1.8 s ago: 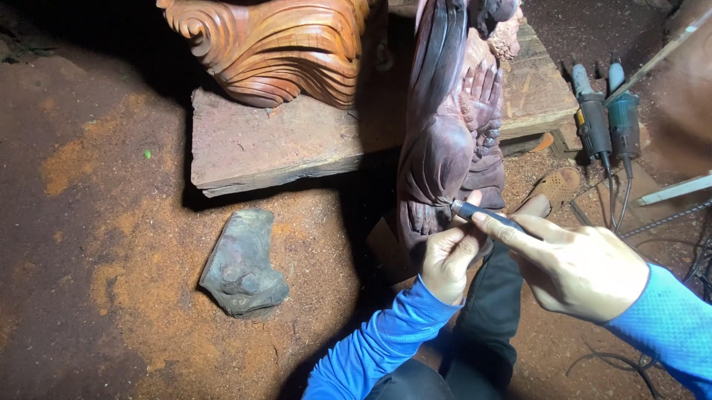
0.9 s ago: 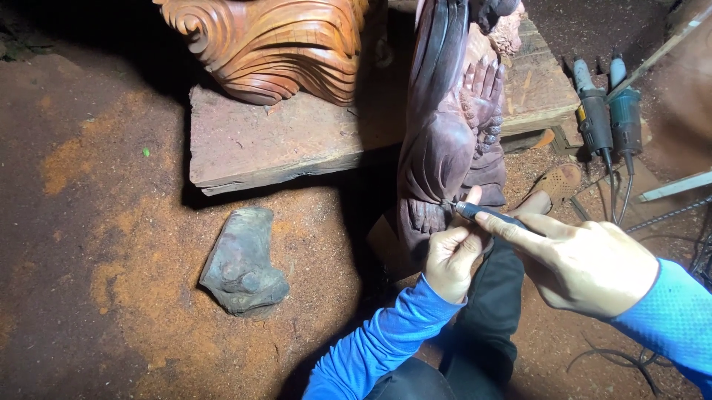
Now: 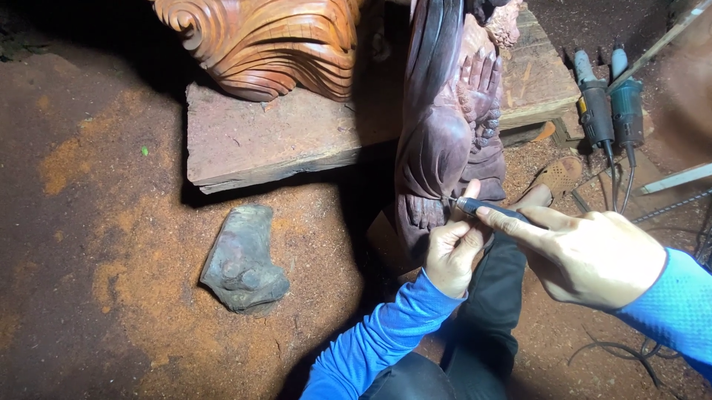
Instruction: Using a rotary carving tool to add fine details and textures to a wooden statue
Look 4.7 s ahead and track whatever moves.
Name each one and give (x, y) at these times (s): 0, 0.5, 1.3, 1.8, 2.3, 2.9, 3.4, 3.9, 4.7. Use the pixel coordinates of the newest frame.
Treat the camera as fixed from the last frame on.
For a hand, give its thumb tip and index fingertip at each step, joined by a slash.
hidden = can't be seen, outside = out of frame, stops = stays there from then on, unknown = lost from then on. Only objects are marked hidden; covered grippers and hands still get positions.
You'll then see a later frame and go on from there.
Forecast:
black rotary carving tool: (511, 218) (508, 212) (566, 247) (492, 228) (482, 202) (485, 209) (487, 211) (510, 264) (457, 313)
left hand: (480, 233)/(487, 241) (478, 225)/(495, 216) (469, 317)/(488, 315) (463, 229)/(480, 227) (456, 205)/(477, 190) (458, 213)/(474, 193) (465, 219)/(477, 207) (479, 256)/(496, 245) (457, 293)/(471, 286)
right hand: (540, 249)/(484, 200) (533, 243)/(483, 192) (557, 274)/(571, 224) (507, 259)/(474, 210) (496, 232)/(454, 175) (506, 235)/(457, 183) (503, 233)/(462, 187) (512, 293)/(502, 240) (451, 337)/(463, 291)

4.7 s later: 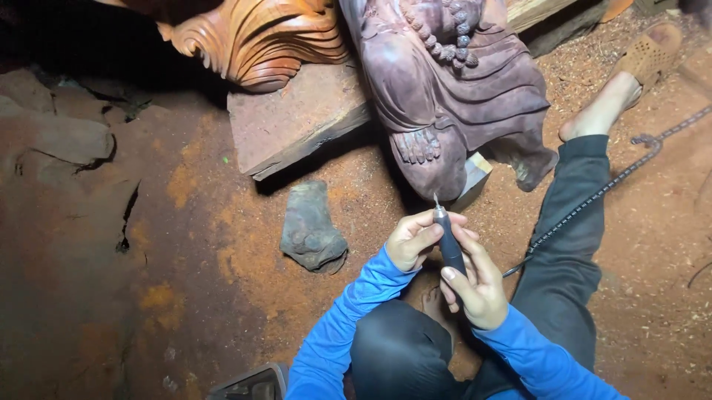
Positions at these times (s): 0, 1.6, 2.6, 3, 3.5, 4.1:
black rotary carving tool: (451, 249) (399, 242) (493, 265) (453, 257) (456, 237) (430, 237)
left hand: (441, 229)/(462, 220) (385, 213)/(403, 212) (487, 214)/(504, 217) (438, 207)/(460, 207) (430, 193)/(444, 184) (415, 187)/(426, 182)
right hand: (449, 274)/(456, 227) (614, 75)/(622, 68) (448, 265)/(494, 227) (429, 239)/(445, 211) (422, 212)/(431, 187) (402, 210)/(411, 186)

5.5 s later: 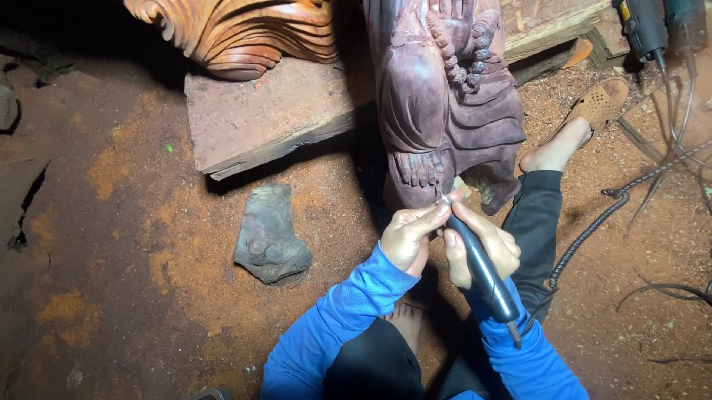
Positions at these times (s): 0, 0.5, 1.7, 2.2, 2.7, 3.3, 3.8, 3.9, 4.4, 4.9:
black rotary carving tool: (481, 263) (467, 272) (451, 269) (461, 270) (436, 288) (482, 269) (502, 273) (497, 268) (482, 265) (481, 265)
left hand: (449, 207)/(459, 207) (444, 211)/(461, 220) (427, 204)/(440, 219) (436, 206)/(450, 215) (434, 239)/(453, 243) (458, 220)/(482, 216) (474, 219)/(489, 214) (465, 212)/(481, 211) (453, 201)/(471, 210) (444, 200)/(461, 214)
right hand: (450, 228)/(454, 206) (442, 230)/(453, 211) (423, 224)/(431, 206) (429, 224)/(440, 206) (429, 289)/(437, 253) (483, 283)/(472, 226) (459, 232)/(477, 214) (456, 225)/(471, 208) (452, 219)/(463, 203) (448, 216)/(459, 201)

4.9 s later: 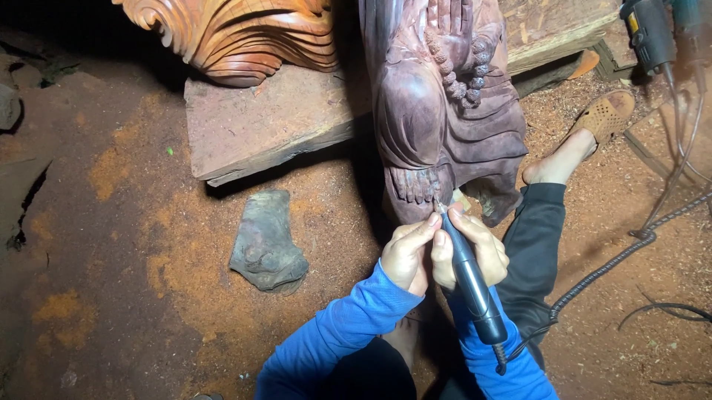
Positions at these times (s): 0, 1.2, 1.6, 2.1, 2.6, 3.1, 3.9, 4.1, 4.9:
left hand: (436, 209)/(453, 224) (441, 210)/(460, 225) (440, 218)/(459, 229) (444, 219)/(464, 226) (442, 217)/(461, 227) (443, 219)/(461, 227) (443, 222)/(463, 227) (443, 222)/(462, 227) (447, 219)/(467, 223)
right hand: (438, 227)/(450, 212) (444, 230)/(454, 214) (452, 233)/(462, 216) (453, 234)/(464, 216) (448, 233)/(458, 216) (446, 234)/(455, 218) stops

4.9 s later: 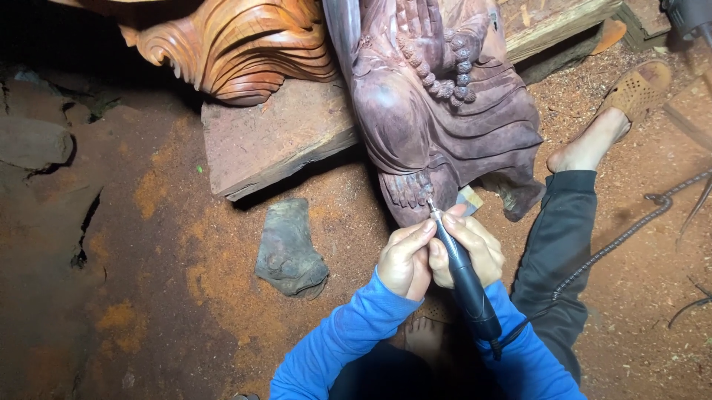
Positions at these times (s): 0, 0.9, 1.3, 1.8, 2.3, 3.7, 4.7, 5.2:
black rotary carving tool: (465, 278) (470, 277) (488, 265) (490, 263) (488, 267) (464, 284) (470, 282) (470, 285)
right hand: (431, 236)/(442, 216) (437, 236)/(449, 217) (454, 231)/(458, 211) (453, 226)/(457, 208) (451, 231)/(456, 212) (427, 236)/(434, 218) (432, 236)/(440, 217) (433, 238)/(440, 219)

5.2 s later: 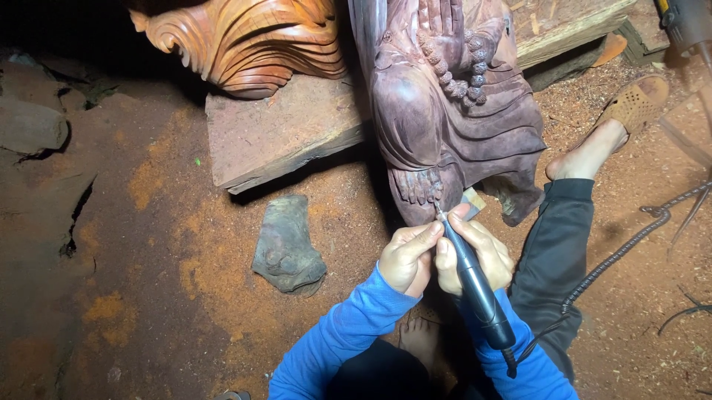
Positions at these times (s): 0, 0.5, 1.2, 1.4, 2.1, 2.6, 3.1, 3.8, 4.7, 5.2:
black rotary carving tool: (475, 283) (464, 283) (455, 282) (456, 283) (457, 284) (456, 287) (456, 312) outside (530, 346) (482, 282)
left hand: (438, 223)/(459, 226) (437, 216)/(460, 224) (431, 217)/(452, 225) (433, 217)/(454, 225) (434, 222)/(455, 232) (432, 225)/(454, 234) (438, 251)/(460, 250) (408, 340)/(447, 345) (499, 274)/(506, 266) (449, 228)/(465, 217)
right hand: (441, 235)/(449, 216) (435, 234)/(445, 217) (429, 237)/(439, 219) (430, 237)/(439, 220) (430, 241)/(441, 222) (429, 242)/(441, 224) (422, 294)/(447, 260) outside/(407, 385) (487, 296)/(512, 263) (455, 243)/(461, 219)

